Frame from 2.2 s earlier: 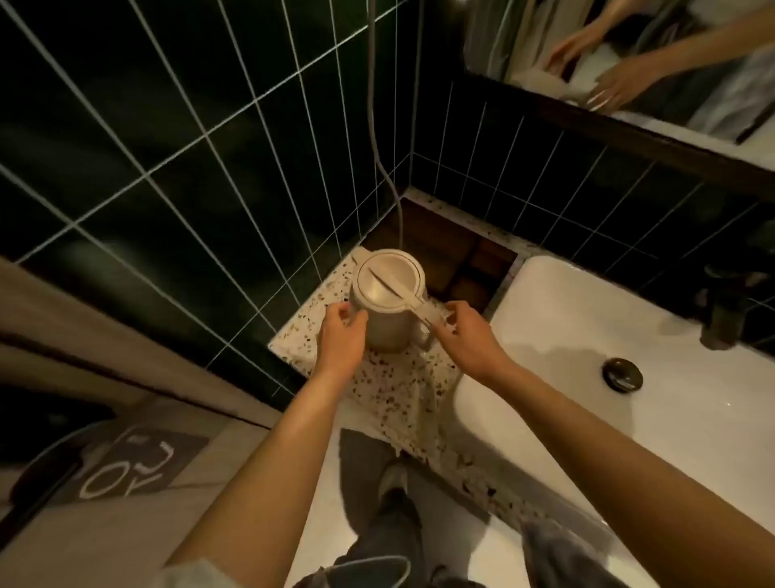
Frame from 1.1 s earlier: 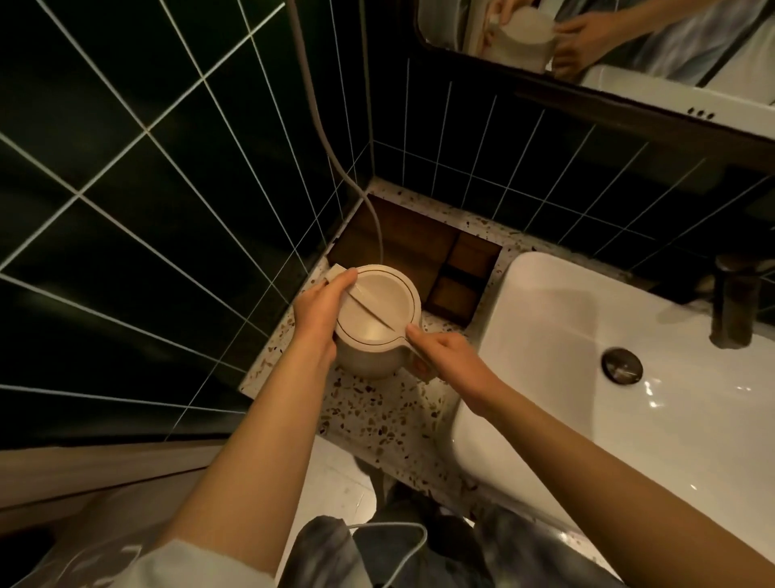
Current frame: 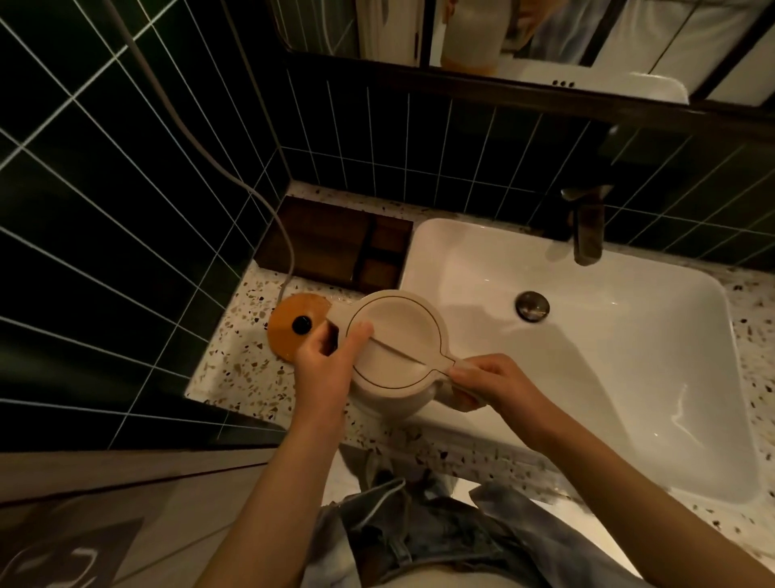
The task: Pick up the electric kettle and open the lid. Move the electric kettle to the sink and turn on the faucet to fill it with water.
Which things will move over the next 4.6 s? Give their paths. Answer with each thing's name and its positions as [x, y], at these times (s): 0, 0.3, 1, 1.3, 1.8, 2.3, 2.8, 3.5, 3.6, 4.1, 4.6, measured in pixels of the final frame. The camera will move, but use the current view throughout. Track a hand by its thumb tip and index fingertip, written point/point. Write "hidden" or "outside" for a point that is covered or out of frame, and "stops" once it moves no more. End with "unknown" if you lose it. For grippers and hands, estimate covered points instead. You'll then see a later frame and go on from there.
cream electric kettle: [395, 353] [395, 357] [396, 357] [396, 358] [408, 353] [400, 361] [401, 353] [544, 341] [565, 342] [579, 334] [575, 297]
left hand: [365, 322]/[362, 309] [364, 327]/[361, 316] [359, 323]/[335, 290] [375, 323]/[374, 307] [436, 339]/[424, 299] [375, 309]/[367, 282] [365, 328]/[373, 311] [517, 284]/[507, 281] [535, 283]/[532, 283] [564, 269]/[547, 280] [563, 254]/[529, 254]
right hand: [447, 369]/[464, 401] [453, 372]/[458, 406] [465, 371]/[476, 409] [466, 369]/[475, 409] [461, 369]/[478, 410] [467, 366]/[472, 410] [481, 350]/[469, 387] [632, 334]/[622, 375] [648, 331]/[647, 372] [641, 310]/[654, 329] [636, 283]/[616, 308]

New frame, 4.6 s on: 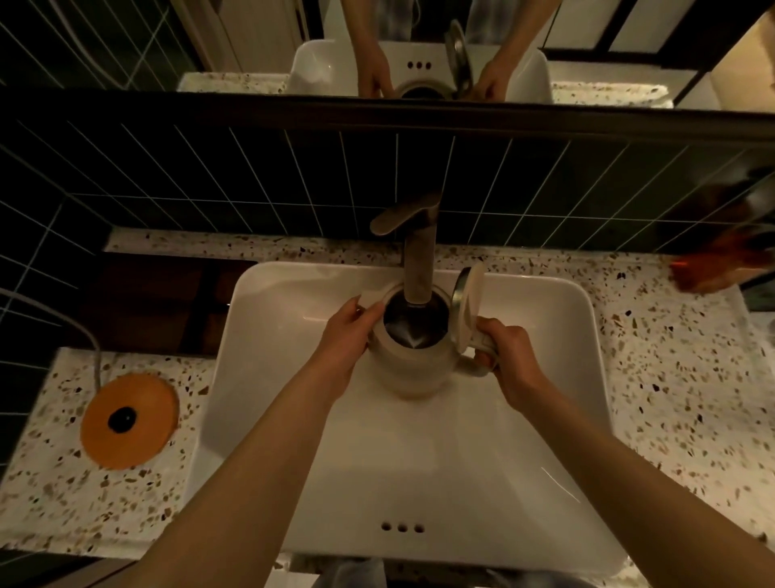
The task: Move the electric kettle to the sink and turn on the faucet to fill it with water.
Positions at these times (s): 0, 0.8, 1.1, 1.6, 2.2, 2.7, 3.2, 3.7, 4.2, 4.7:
left hand: [388, 300]/[368, 294] [381, 221]/[387, 240] [383, 223]/[385, 241] [379, 199]/[394, 220] [380, 295]/[385, 301] stops

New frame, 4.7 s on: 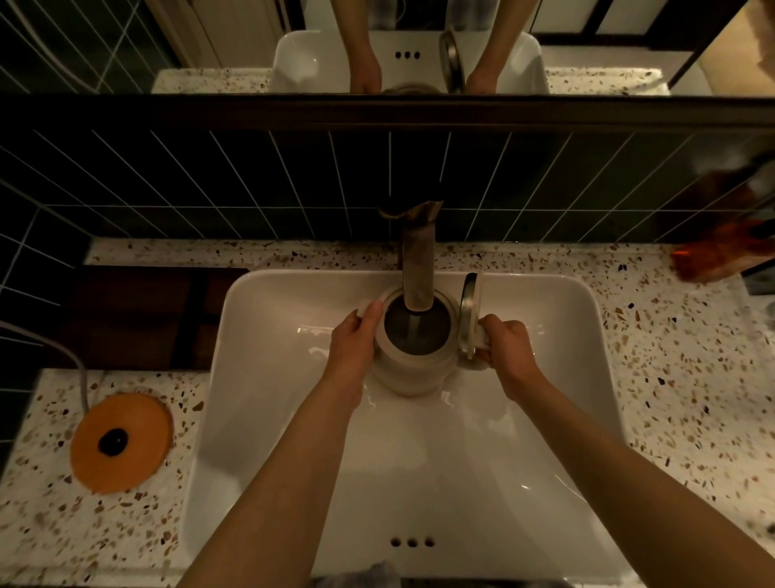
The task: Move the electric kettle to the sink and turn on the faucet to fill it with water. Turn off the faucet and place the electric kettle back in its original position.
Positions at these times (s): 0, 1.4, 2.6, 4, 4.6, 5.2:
cream electric kettle: [417, 344] [416, 344] [415, 345] [198, 532] outside [129, 576]
left hand: [380, 301]/[389, 307] [406, 231]/[413, 190] [355, 311]/[375, 310] [119, 527]/[132, 496] outside/[25, 571] outside
right hand: [483, 322]/[478, 341] [489, 321]/[488, 342] [487, 326]/[488, 345] [292, 476]/[296, 496] [210, 536]/[188, 577] [208, 530]/[207, 561]

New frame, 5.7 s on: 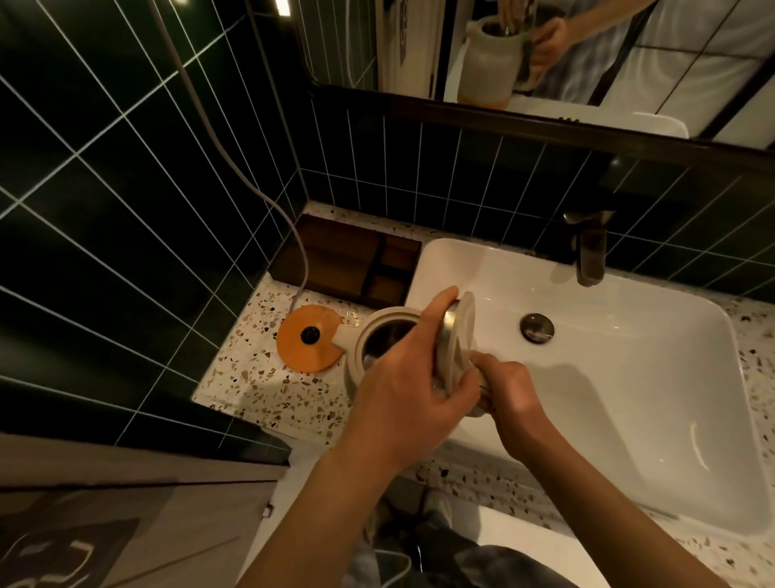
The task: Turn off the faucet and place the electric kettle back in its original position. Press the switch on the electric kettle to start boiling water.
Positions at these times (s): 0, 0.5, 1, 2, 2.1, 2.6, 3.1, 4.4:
cream electric kettle: [385, 352] [410, 360] [409, 364] [393, 360] [378, 350] [283, 304] [292, 307] [296, 307]
left hand: [482, 369]/[457, 279] [408, 351]/[382, 292] [407, 358]/[380, 301] [367, 350]/[362, 325] [353, 342]/[346, 317] [259, 298]/[258, 280] [272, 306]/[271, 289] [281, 295]/[279, 290]
right hand: [468, 352]/[457, 386] [473, 348]/[474, 389] [475, 350]/[472, 390] [454, 335]/[460, 387] [438, 325]/[448, 377] [324, 279]/[332, 313] [332, 292]/[329, 316] [332, 351]/[332, 355]

